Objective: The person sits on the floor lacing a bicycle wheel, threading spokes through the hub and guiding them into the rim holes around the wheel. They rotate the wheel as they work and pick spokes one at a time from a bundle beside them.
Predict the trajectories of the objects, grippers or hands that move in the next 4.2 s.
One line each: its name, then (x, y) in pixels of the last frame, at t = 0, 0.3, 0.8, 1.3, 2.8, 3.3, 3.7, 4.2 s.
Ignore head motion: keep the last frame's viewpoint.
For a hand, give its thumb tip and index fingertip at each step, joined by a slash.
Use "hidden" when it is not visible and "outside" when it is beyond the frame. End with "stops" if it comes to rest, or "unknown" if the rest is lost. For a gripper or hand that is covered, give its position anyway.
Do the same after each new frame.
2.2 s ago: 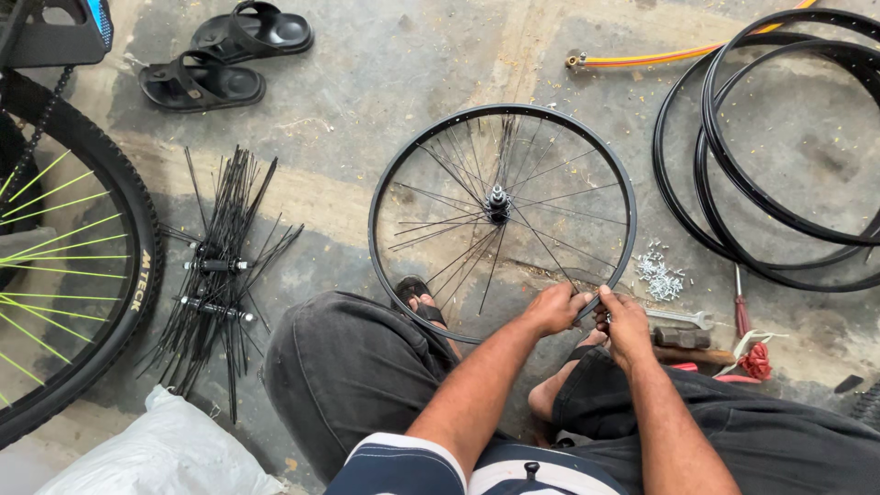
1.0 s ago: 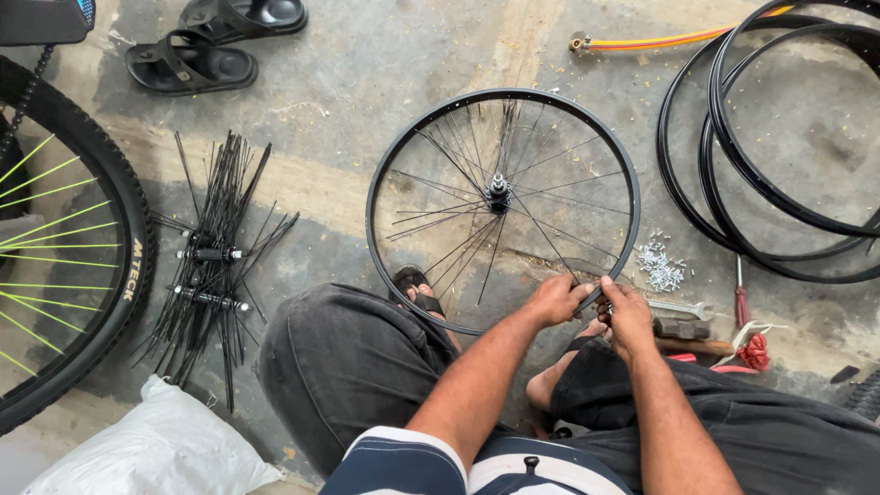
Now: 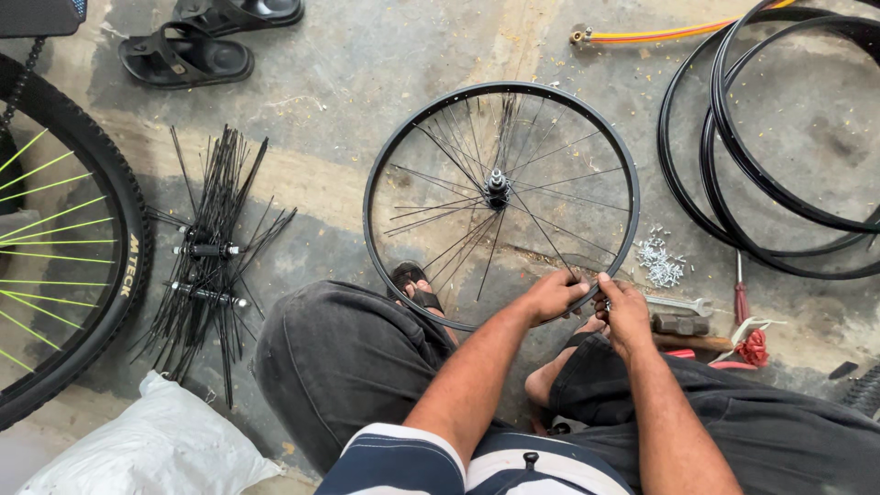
left hand: (589, 285)/(581, 292) (587, 287)/(579, 292) (532, 234)/(516, 232) (518, 253)/(502, 243) (409, 196)/(410, 191) (458, 206)/(449, 193) (490, 226)/(486, 225) (518, 197)/(498, 192)

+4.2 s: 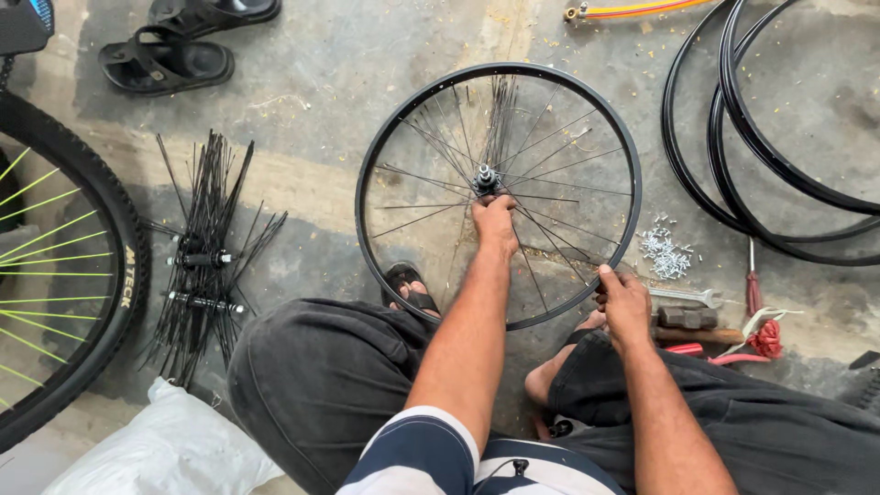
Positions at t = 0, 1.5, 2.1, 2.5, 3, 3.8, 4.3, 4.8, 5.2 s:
left hand: (513, 189)/(492, 185) (561, 284)/(558, 300) (593, 271)/(592, 283) (607, 269)/(603, 275) (609, 270)/(602, 281) (603, 272)/(600, 287) (603, 271)/(598, 283) (602, 270)/(594, 277) (601, 269)/(592, 275)
right hand: (604, 269)/(599, 282) (642, 258)/(626, 263) (674, 290)/(662, 289) (651, 293)/(645, 291) (631, 297)/(635, 292) (620, 296)/(623, 289) (619, 292)/(625, 283) (609, 287)/(610, 284) (604, 288)/(607, 284)

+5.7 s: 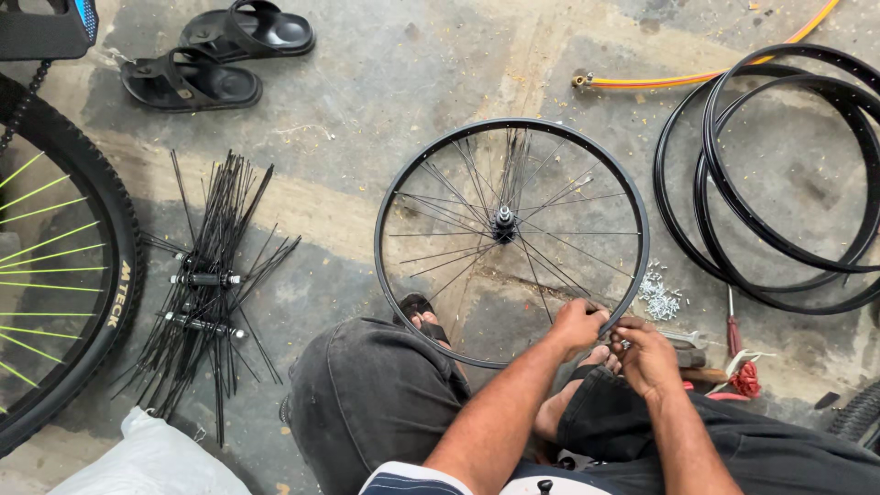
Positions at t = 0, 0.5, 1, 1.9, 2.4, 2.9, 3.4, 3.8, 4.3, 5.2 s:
left hand: (607, 313)/(606, 313) (608, 313)/(604, 313) (605, 313)/(587, 317) (605, 314)/(598, 315) (604, 313)/(587, 319) (603, 313)/(591, 322) (565, 307)/(549, 296) (589, 323)/(585, 320) (593, 315)/(588, 318) (598, 320)/(592, 325)
right hand: (623, 330)/(621, 323) (630, 322)/(629, 317) (634, 317)/(627, 319) (618, 323)/(611, 325) (616, 324)/(610, 326) (612, 325)/(604, 329) (616, 316)/(610, 314) (621, 320)/(618, 316) (621, 310)/(617, 307) (637, 311)/(639, 311)

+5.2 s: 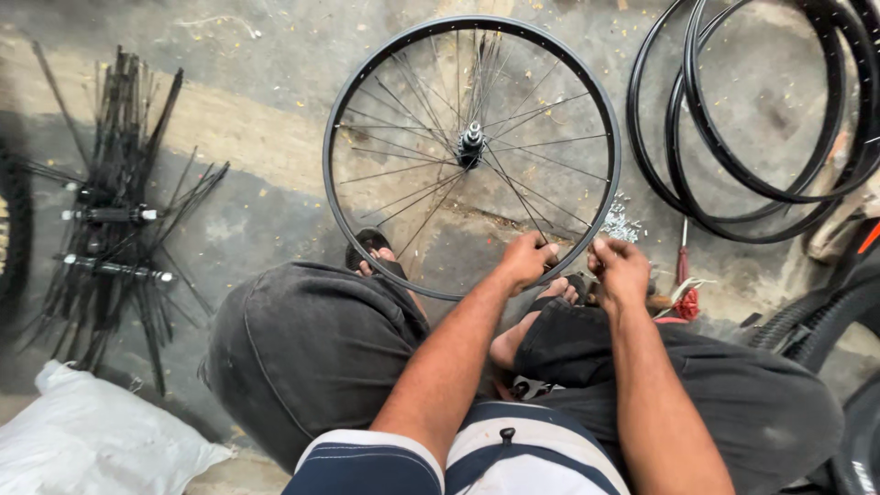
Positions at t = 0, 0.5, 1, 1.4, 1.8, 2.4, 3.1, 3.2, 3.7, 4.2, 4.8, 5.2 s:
left hand: (558, 247)/(552, 252) (573, 248)/(565, 254) (574, 249)/(564, 253) (573, 248)/(566, 254) (571, 249)/(561, 256) (566, 247)/(560, 246) (561, 235)/(543, 224) (566, 238)/(552, 225) (561, 237)/(544, 226) (562, 238)/(543, 230) (552, 240)/(549, 232) (553, 236)/(559, 224)
right hand: (597, 238)/(599, 237) (592, 274)/(591, 268) (581, 277)/(585, 270) (581, 273)/(584, 267) (577, 274)/(579, 267) (574, 265)/(573, 260) (559, 250)/(557, 246) (561, 251)/(559, 247) (561, 254)/(559, 250) (567, 253)/(561, 247) (570, 229)/(560, 239) (577, 222)/(566, 229)

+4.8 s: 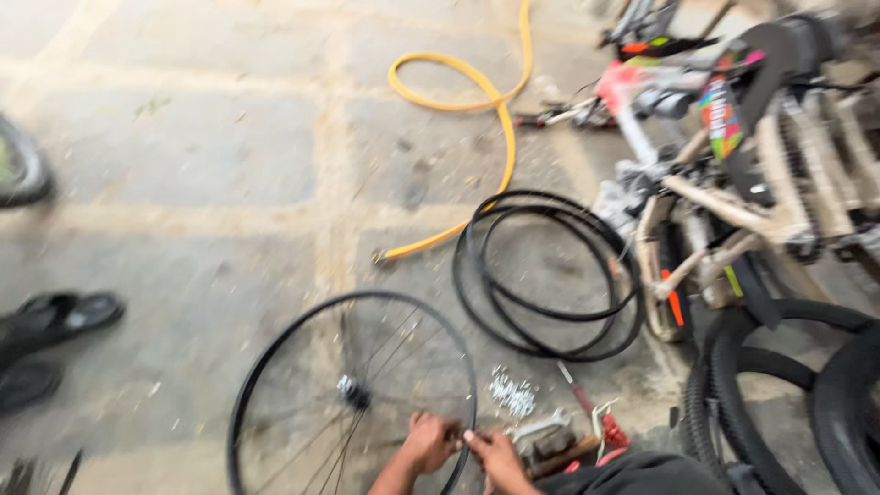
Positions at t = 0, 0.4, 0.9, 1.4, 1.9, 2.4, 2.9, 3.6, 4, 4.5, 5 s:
partly laced black bicycle wheel: (353, 410) (355, 399) (353, 404) (365, 408) (373, 401) (376, 402) (373, 401) (376, 400) (377, 402) (372, 406) (364, 407)
left hand: (459, 444)/(456, 438) (459, 440)/(461, 426) (460, 430)/(456, 430) (460, 449)/(462, 435) (469, 443)/(468, 436) (470, 433)/(468, 428) (425, 404)/(422, 401) (329, 405)/(336, 404) (331, 405)/(330, 400) (328, 401)/(336, 390) (358, 411)/(350, 409)
right hand: (463, 428)/(462, 440) (461, 420)/(460, 430) (465, 419)/(462, 428) (469, 429)/(468, 440) (478, 432)/(476, 440) (481, 426)/(480, 433) (466, 446)/(469, 465) (474, 436)/(475, 455) (477, 439)/(477, 457) (471, 436)/(471, 457) (463, 420)/(468, 443)

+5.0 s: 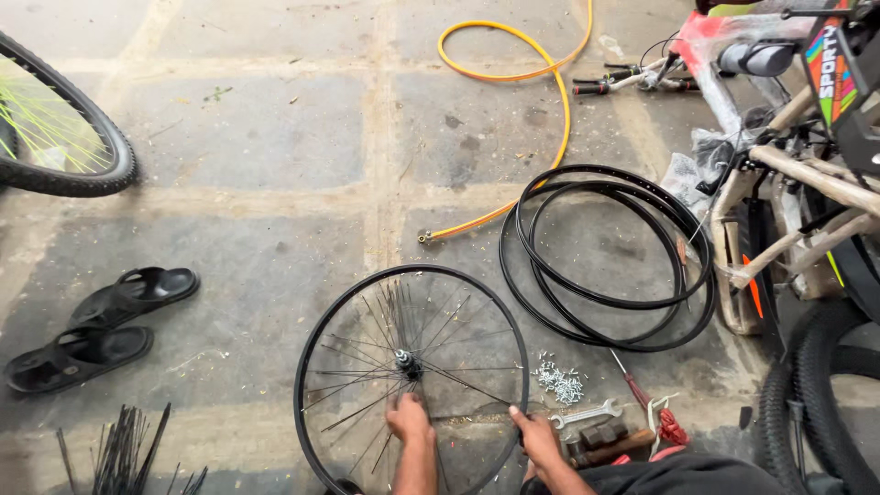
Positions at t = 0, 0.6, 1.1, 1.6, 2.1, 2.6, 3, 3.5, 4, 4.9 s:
left hand: (406, 388)/(398, 386) (430, 425)/(428, 436) (481, 455)/(479, 467) (503, 425)/(506, 428) (514, 424)/(521, 432) (518, 423)/(525, 434) (520, 424)/(526, 433) (520, 420)/(521, 428) (516, 419)/(523, 425) (511, 420)/(520, 431)
right hand: (509, 405)/(514, 427) (500, 405)/(509, 424) (529, 413)/(524, 410) (553, 428)/(551, 422) (554, 441)/(551, 434) (542, 446)/(541, 440) (543, 445)/(542, 440) (549, 435)/(548, 429) stops

